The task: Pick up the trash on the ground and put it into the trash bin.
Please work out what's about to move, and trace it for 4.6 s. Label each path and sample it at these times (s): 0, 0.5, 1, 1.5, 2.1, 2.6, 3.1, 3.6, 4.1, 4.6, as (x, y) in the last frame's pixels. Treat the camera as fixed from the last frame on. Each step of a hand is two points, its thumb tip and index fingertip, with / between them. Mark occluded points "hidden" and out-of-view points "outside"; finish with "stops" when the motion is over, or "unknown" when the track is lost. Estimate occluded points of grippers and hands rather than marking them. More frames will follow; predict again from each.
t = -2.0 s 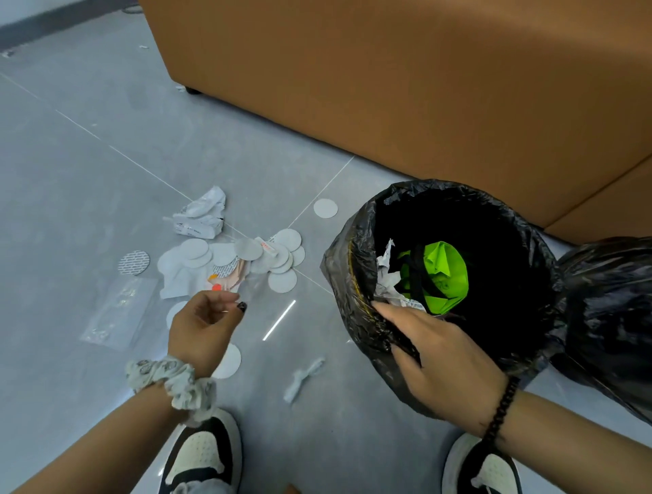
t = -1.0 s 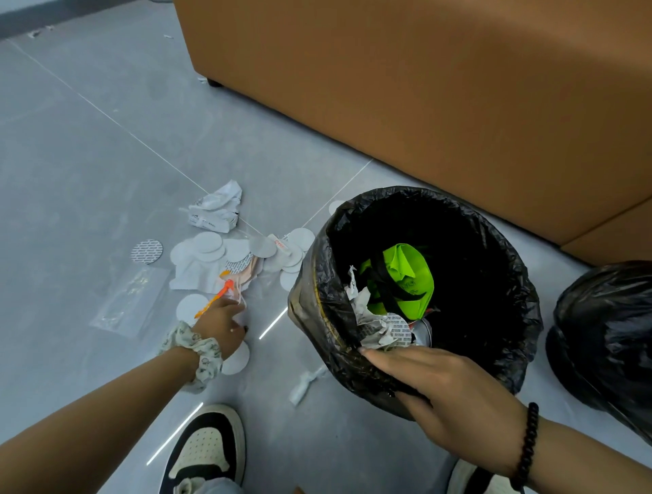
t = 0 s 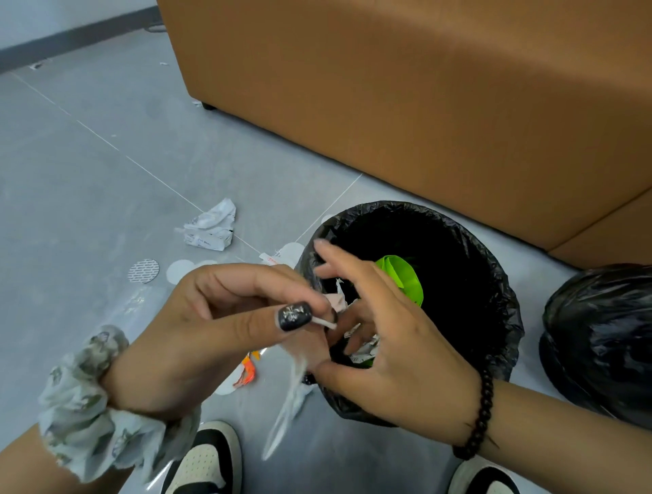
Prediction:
pink face mask: (308, 351) (380, 293) (347, 318) stops
round seal with printed text: (232, 336) (232, 336) (232, 336) (228, 341) (285, 348) (354, 335) (356, 342) stops
round seal with printed text: hidden hidden hidden hidden hidden (224, 354) (219, 354) (238, 312) (359, 331) (356, 345)
white round disc: (185, 335) (185, 335) (185, 335) (185, 335) (185, 335) (185, 335) (185, 335) (185, 335) (185, 335) (201, 350)
left hand: (301, 307)/(322, 299) (261, 304)/(271, 273) (219, 345)/(216, 338) (241, 340)/(230, 342) (308, 356)/(309, 341) (226, 346)/(225, 342) (215, 375)/(202, 356) (246, 330)/(246, 323) (322, 377)/(317, 363) (203, 352)/(201, 348)
right hand: (305, 361)/(306, 249) (402, 301)/(388, 292) (386, 367)/(365, 343) (379, 368)/(360, 341) (334, 341)/(335, 311) (381, 339)/(377, 314) (382, 342)/(375, 318) (383, 337)/(374, 318) (378, 329)/(375, 311) (385, 345)/(374, 322)

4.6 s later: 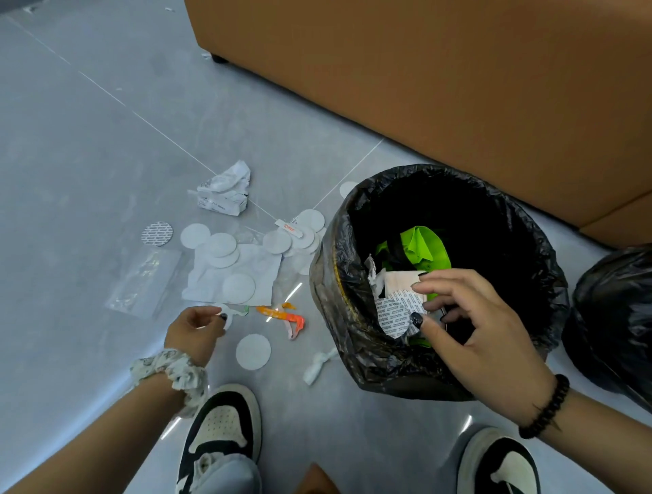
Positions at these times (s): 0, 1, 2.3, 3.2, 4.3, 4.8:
white round disc: (221, 311) (235, 329) (313, 379) (379, 352) hidden hidden
white round disc: (253, 351) (253, 351) (314, 386) (406, 386) hidden hidden
twisted white scrap: (319, 366) (319, 366) (327, 355) (398, 313) (407, 234) (407, 234)
orange wrapper strip: (286, 318) (286, 318) (286, 318) hidden (291, 341) (243, 333)
left hand: (222, 316)/(219, 313) (232, 326)/(224, 324) (315, 373)/(308, 370) (371, 362)/(359, 332) (279, 338)/(284, 326) (238, 338)/(236, 338)
right hand: (421, 316)/(410, 292) (426, 304)/(411, 289) (448, 282)/(431, 268) (394, 355)/(380, 297) (378, 314)/(353, 304) (246, 322)/(255, 301)

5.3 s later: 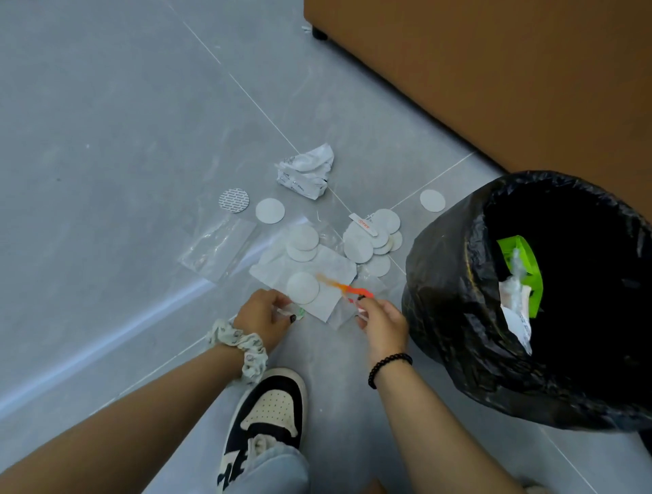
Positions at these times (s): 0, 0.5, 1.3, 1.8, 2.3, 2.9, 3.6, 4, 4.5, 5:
orange wrapper strip: (348, 289) (345, 352) (350, 376) (359, 379) (353, 380) (343, 378) (354, 399) (360, 412) (366, 414) (369, 412)
small clear and green plastic scrap: (293, 313) (295, 309) (328, 321) (344, 325) hidden hidden hidden hidden hidden hidden
white round disc: (302, 287) (302, 287) (302, 287) (302, 287) (310, 299) (337, 301) (335, 320) (336, 334) stops
white round disc: (302, 251) (302, 251) (302, 251) (302, 251) (302, 251) (302, 251) (302, 251) (291, 294) (282, 302) (295, 259)
white round disc: (304, 237) (304, 237) (304, 237) (304, 237) (304, 237) (304, 237) (304, 237) (304, 237) (304, 237) (308, 252)
white tissue sheet: (304, 274) (304, 274) (304, 274) (304, 274) (312, 283) (319, 287) (311, 306) (312, 315) (311, 320) (305, 324)
left hand: (289, 313)/(287, 305) (289, 320)/(288, 322) (320, 325)/(324, 325) (298, 297)/(297, 267) (304, 306)/(295, 290) (319, 313)/(321, 303) (277, 339)/(285, 334) (286, 297)/(278, 269) (281, 299)/(268, 291) (291, 254)/(286, 255)
right hand: (359, 302)/(360, 307) (367, 325)/(371, 324) (330, 308)/(329, 314) (352, 313)/(346, 311) (344, 321)/(340, 314) (334, 314)/(336, 336) (337, 322)/(343, 339) (341, 336)/(348, 352) stops

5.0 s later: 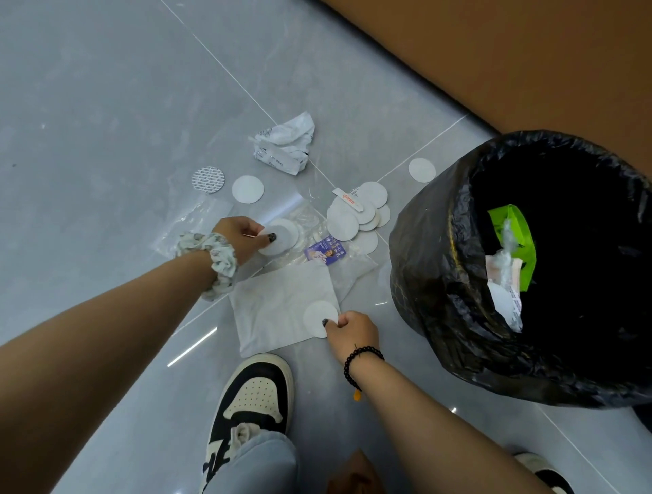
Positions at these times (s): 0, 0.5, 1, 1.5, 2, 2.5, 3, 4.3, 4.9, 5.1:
orange wrapper strip: (357, 393) (356, 393) (319, 352) (318, 342) (513, 252) (519, 282) (516, 275) stops
white round disc: (320, 318) (322, 317) (294, 260) (307, 240) (562, 100) hidden hidden hidden hidden hidden
white round disc: (273, 240) (271, 231) (275, 272) (279, 260) (495, 140) (501, 305) stops
white round disc: (284, 233) (281, 224) (280, 269) (248, 235) (498, 95) hidden hidden hidden hidden hidden
white tissue sheet: (283, 307) (283, 307) (283, 307) (283, 307) (283, 307) (283, 307) (283, 307) (279, 311) (307, 291) (333, 296)
left hand: (271, 235)/(265, 237) (265, 226)/(260, 227) (270, 266)/(266, 257) (266, 255)/(265, 242) (307, 240)/(318, 225) (315, 263)/(324, 250) (285, 267)/(295, 258) (264, 309)/(266, 304) (269, 277)/(280, 263) (303, 287)/(308, 254)
right hand: (328, 318)/(338, 332) (329, 317)/(339, 332) (307, 269)/(303, 286) (293, 246)/(288, 244) (506, 111)/(500, 118) (500, 212)/(511, 251) (324, 212)/(319, 208) (298, 322)/(287, 310) (326, 292)/(320, 288) (354, 295)/(343, 285)

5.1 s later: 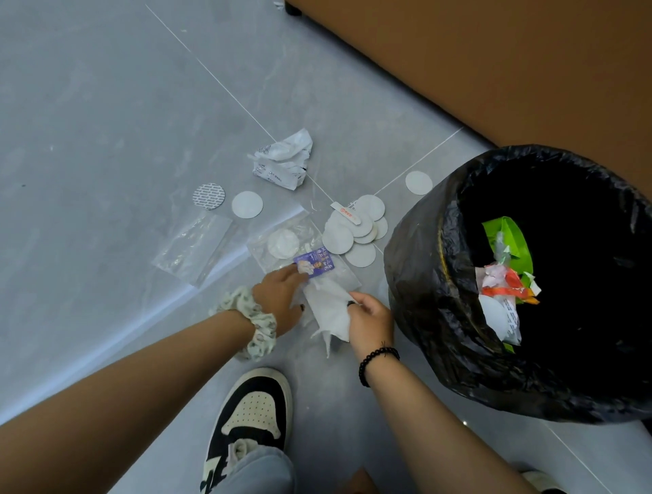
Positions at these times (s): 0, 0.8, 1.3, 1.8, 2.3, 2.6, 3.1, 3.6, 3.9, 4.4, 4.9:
white tissue sheet: (330, 310) (335, 341) (328, 348) (329, 350) (328, 340) (328, 334) (338, 318) (301, 314) (392, 361) (636, 333) (599, 357)
small purple card: (314, 263) (305, 298) (290, 316) (388, 242) (473, 272) stops
clear plastic zip bag: (304, 260) (292, 304) (294, 314) (319, 331) (297, 294) (312, 314) (300, 288) (239, 257) (431, 186) outside outside
left hand: (301, 301)/(306, 268) (305, 308)/(293, 277) (279, 319)/(279, 319) (372, 248)/(379, 246) (436, 255)/(453, 238) (284, 270)/(291, 260) (271, 263)/(234, 264) (247, 250)/(204, 236) (337, 195)/(308, 178) (651, 225)/outside (595, 231)/(614, 207)
right hand: (352, 308)/(340, 299) (335, 320)/(356, 311) (338, 323)/(344, 335) (344, 327)/(341, 332) (346, 334)/(346, 343) (342, 314)/(332, 300) (344, 306)/(336, 287) (310, 288)/(296, 275) (383, 290)/(385, 298) outside/(647, 296) outside

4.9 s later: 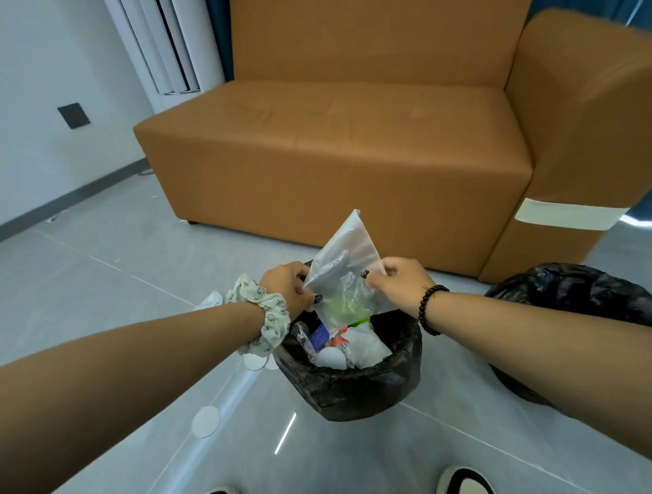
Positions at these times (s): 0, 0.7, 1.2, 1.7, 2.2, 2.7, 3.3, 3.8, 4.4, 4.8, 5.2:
clear plastic zip bag: (348, 275) (319, 229) (279, 252) (287, 234) (269, 225) (276, 264) (272, 277) (275, 259) (294, 295) (330, 301) (309, 298)
left hand: (310, 295)/(312, 283) (250, 205)/(258, 199) (194, 195)/(226, 209) (231, 230)/(239, 224) (202, 233)/(211, 223) (233, 274)/(239, 237) (240, 283)/(254, 267) (238, 269)/(243, 244) (256, 300)/(274, 292) (249, 305)/(261, 288) (222, 334)/(231, 320)
right hand: (367, 275)/(367, 282) (381, 211)/(354, 204) (349, 204)/(320, 216) (335, 229)/(320, 215) (344, 243)/(318, 236) (322, 267)/(314, 228) (321, 275)/(303, 256) (317, 263)/(300, 236) (321, 287)/(315, 284) (350, 282)/(346, 271) (314, 284)/(314, 275)

